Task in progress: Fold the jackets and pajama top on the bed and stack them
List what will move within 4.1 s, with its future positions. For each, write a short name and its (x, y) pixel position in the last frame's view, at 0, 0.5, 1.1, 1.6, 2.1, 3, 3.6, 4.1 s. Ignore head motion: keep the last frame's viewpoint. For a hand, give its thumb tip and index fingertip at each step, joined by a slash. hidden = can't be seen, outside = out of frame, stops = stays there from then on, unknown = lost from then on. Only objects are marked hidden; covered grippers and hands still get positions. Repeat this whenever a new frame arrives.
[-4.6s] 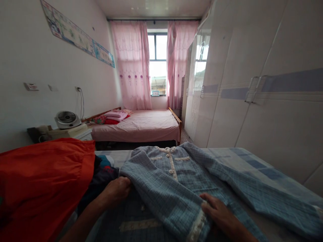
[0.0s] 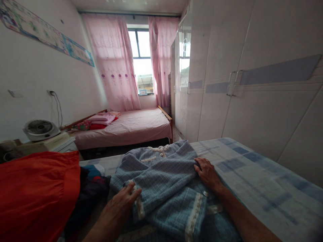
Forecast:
light blue jacket with white lace trim: (164, 188) (164, 189) (165, 189) (166, 186) (162, 180) (168, 196) (174, 212) (182, 229)
left hand: (125, 203)/(142, 192) (130, 216)/(138, 223) (154, 206)/(154, 205) (155, 201)/(159, 189) (162, 210)/(162, 194) unknown
right hand: (196, 165)/(194, 160) (194, 166)/(192, 161) (184, 178)/(180, 174) (183, 174)/(180, 171) (181, 140)/(183, 140) (239, 190)/(234, 184) (219, 188)/(219, 186) (243, 210)/(244, 211)

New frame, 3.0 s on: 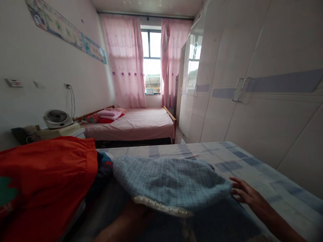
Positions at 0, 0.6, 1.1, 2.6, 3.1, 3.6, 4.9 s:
light blue jacket with white lace trim: (168, 184) (172, 194) (178, 207) (173, 208) (190, 208) (204, 191) (206, 201)
right hand: (231, 185)/(228, 181) (213, 181)/(213, 179) (232, 200)/(233, 202) (161, 180)/(163, 168) (175, 191)/(166, 182) (231, 185)/(222, 176) (218, 186)/(226, 178)

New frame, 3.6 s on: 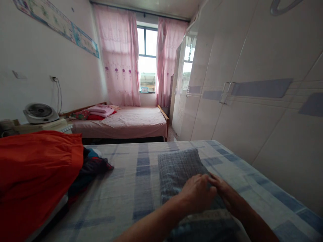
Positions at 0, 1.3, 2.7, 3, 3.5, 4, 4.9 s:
light blue jacket with white lace trim: (186, 183) (187, 192) (210, 153) (213, 152) stops
right hand: (208, 176)/(202, 169) (198, 178)/(206, 172) (219, 152)/(218, 147) (197, 171)/(195, 163) unknown

